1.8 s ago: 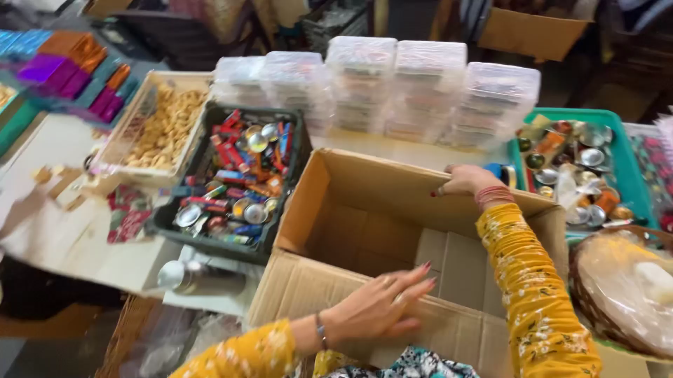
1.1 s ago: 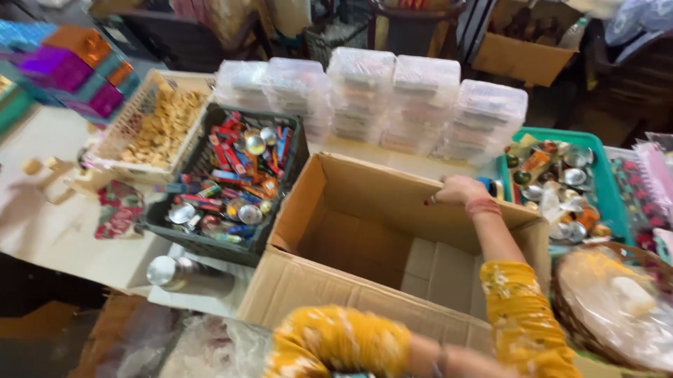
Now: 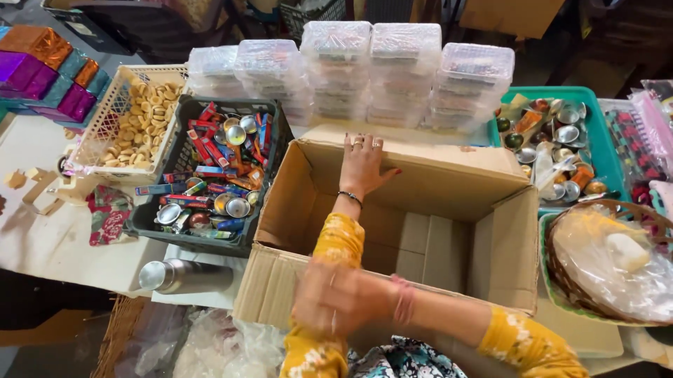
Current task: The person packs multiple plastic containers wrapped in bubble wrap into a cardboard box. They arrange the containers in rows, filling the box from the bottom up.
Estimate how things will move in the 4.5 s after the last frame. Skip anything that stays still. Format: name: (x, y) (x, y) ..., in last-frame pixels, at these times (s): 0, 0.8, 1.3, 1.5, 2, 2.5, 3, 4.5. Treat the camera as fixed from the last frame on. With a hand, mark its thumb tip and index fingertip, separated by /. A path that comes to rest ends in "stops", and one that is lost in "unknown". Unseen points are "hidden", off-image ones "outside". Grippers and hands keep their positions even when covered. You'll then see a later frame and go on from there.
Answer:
brown cardboard box: (391, 236) (394, 238) (399, 227) (401, 230) (394, 227) (384, 222) stops
left hand: (396, 172)/(377, 140) (394, 178)/(378, 145) (294, 196)/(300, 165) (296, 193)/(303, 162) (242, 176)/(231, 156) (279, 208)/(265, 171) (276, 214)/(261, 177) (280, 211)/(270, 175)
right hand: (315, 318)/(297, 309) (317, 366)/(298, 355) (376, 320)/(388, 271) (377, 315)/(397, 273) (377, 308)/(400, 275) (414, 277)/(430, 255) (461, 278)/(478, 260) (515, 295)/(524, 283)

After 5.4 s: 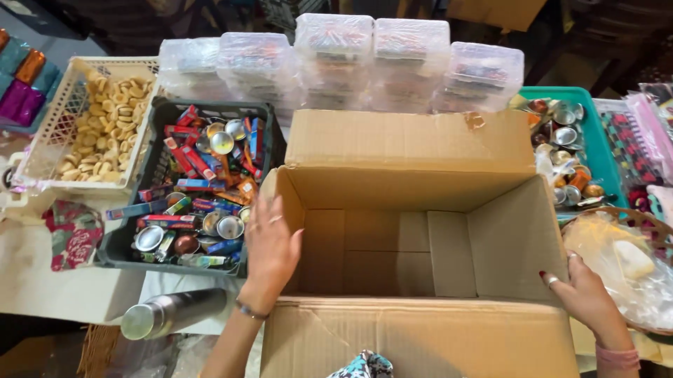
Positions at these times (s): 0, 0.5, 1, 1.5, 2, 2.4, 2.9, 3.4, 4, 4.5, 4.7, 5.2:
brown cardboard box: (412, 244) (410, 251) (418, 247) (416, 249) (427, 250) (428, 244) (424, 249) (435, 242) (427, 234) (424, 245) (425, 245) (430, 247)
wrapped clear plastic container: (485, 67) (485, 67) (485, 67) (485, 69) (432, 235) (352, 224) (345, 226) (332, 180) stops
wrapped clear plastic container: (410, 42) (410, 42) (410, 42) (410, 42) (410, 42) (410, 42) (410, 42) (410, 42) (417, 31) (397, 230) (360, 260) (348, 267)
left hand: (301, 233)/(278, 195) (378, 171)/(348, 171) (376, 171)/(345, 175) (374, 176)/(345, 175) (368, 152)/(360, 155) (366, 150)/(357, 158) (364, 155)/(355, 162) (365, 150)/(357, 156) (362, 151)/(354, 159) (366, 149)/(357, 157) stops
right hand: (547, 276)/(558, 256) (549, 284)/(565, 261) (496, 105)/(515, 66) (499, 95)/(501, 68) (501, 233)/(460, 215) (377, 253)/(378, 251) (362, 242)/(337, 229) (464, 68)/(476, 19) (434, 59)/(442, 26) (434, 237)/(418, 214) (390, 277)/(385, 257) (383, 285)/(369, 275)

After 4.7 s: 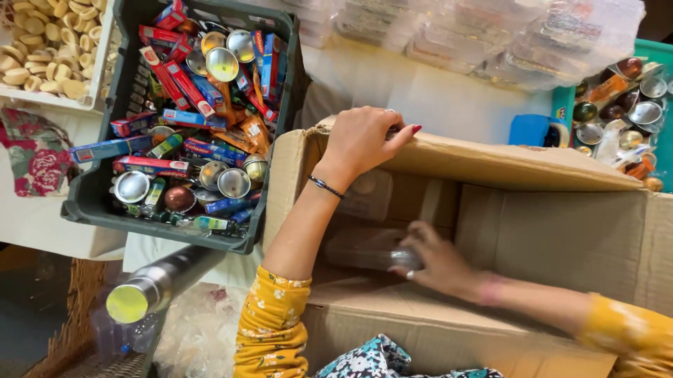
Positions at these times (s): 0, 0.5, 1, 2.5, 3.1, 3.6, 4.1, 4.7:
brown cardboard box: (452, 247) (456, 250) (457, 250) (434, 221) stops
wrapped clear plastic container: (364, 195) (364, 195) (364, 195) (364, 195) (351, 190) stops
wrapped clear plastic container: (373, 249) (354, 239) (355, 237) (353, 245) (335, 231) (335, 233) (337, 235) (353, 239)
wrapped clear plastic container: hidden hidden hidden outside outside outside outside (625, 50)
left hand: (415, 129)/(399, 133) (417, 129)/(399, 134) (419, 129)/(401, 131) (423, 194)/(417, 182) (332, 258)/(328, 248) (342, 244)/(340, 230) (351, 246)/(348, 234) (379, 224)/(371, 203)
right hand: (404, 273)/(402, 247) (389, 263)/(375, 250) (384, 267)/(353, 221) (382, 211)/(374, 186) (382, 207)/(369, 182) (469, 171)/(453, 135) (489, 13)/outside outside

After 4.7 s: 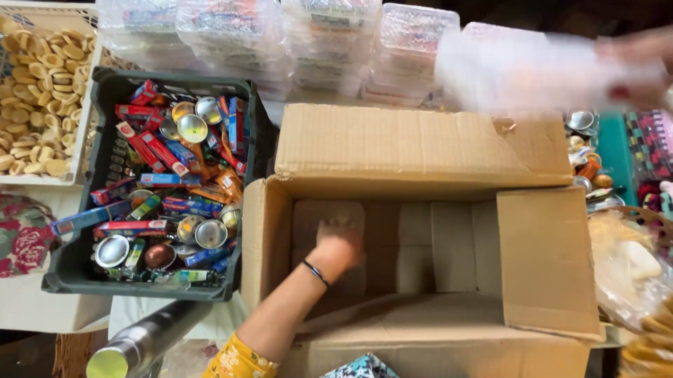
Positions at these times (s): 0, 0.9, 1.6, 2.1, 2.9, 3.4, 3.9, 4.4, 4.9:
wrapped clear plastic container: (531, 71) (411, 223) (403, 215) stops
wrapped clear plastic container: (416, 31) (416, 31) (416, 31) (418, 22) (485, 38) (422, 277) (404, 267) stops
left hand: (360, 249)/(351, 230) (344, 218)/(326, 204) (355, 228)/(340, 209) (362, 239)/(351, 205) (358, 230)/(346, 198) (352, 222)/(337, 205) (354, 222)/(339, 204) (359, 226)/(346, 207) (358, 226)/(345, 210)
right hand: (599, 77)/(600, 66) (428, 236)/(419, 225) (413, 247)/(411, 225) (435, 69)/outside (516, 106)/(520, 60) (435, 304)/(437, 253) (417, 290)/(411, 237) (418, 285)/(404, 243) (425, 285)/(406, 249)

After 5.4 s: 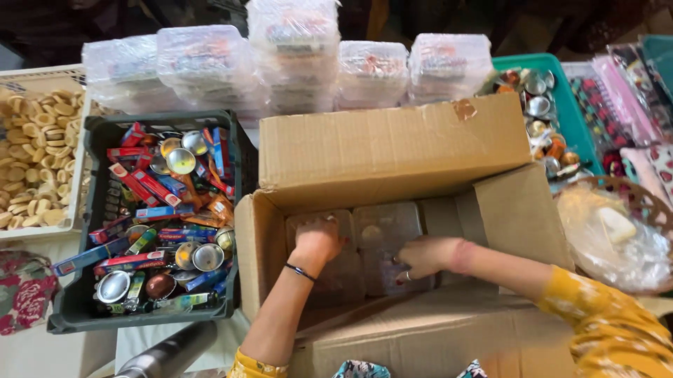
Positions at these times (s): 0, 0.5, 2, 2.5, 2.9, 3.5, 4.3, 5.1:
wrapped clear plastic container: (292, 24) (292, 24) (450, 223) (447, 221) (444, 218) (448, 228) (445, 233) (445, 233)
wrapped clear plastic container: hidden hidden (293, 49) (293, 49) (293, 49) (293, 49) (293, 49) (339, 59)
left hand: (344, 238)/(330, 220) (346, 250)/(332, 225) (345, 239)/(332, 221) (347, 240)/(337, 216) (349, 243)/(339, 218) (345, 242)/(333, 224) (335, 234)/(326, 220) (331, 225)/(319, 212)
right hand: (404, 279)/(401, 262) (302, 62)/outside (430, 231)/(452, 198) (455, 250)/(434, 208) (445, 239)/(426, 203) (461, 266)/(423, 215) (336, 83)/(340, 41) (364, 95)/(358, 19)

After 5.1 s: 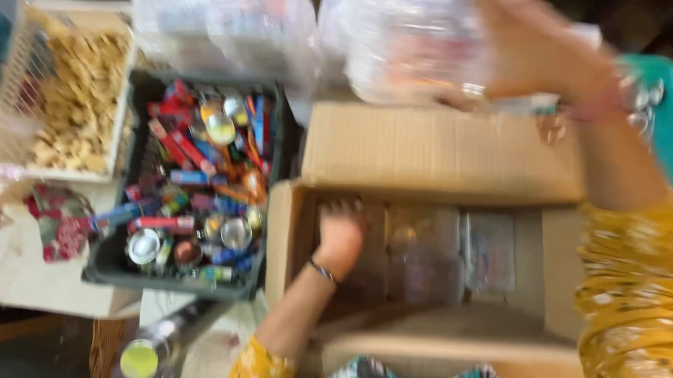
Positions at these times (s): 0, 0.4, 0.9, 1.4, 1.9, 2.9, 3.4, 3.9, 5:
wrapped clear plastic container: (419, 50) (452, 248) (491, 262) (500, 249) (496, 259) stops
wrapped clear plastic container: hidden (365, 30) (365, 30) (365, 30) (365, 30) (359, 14) (503, 212) (411, 258) (339, 241)
left hand: (364, 225)/(353, 208) (355, 208)/(340, 198) (355, 206)/(337, 200) (357, 208)/(340, 201) (366, 217)/(348, 203) (342, 210)/(337, 202) (355, 206)/(341, 197) (394, 233)/(388, 211) (312, 213)/(310, 203)
right hand: (441, 102)/(457, 4) (473, 285)/(454, 219) (469, 282)/(493, 235) (473, 251)/(510, 229) (455, 250)/(476, 242) (378, 60)/outside (541, 256)/(545, 163) (456, 267)/(412, 243) (497, 224)/(499, 203)

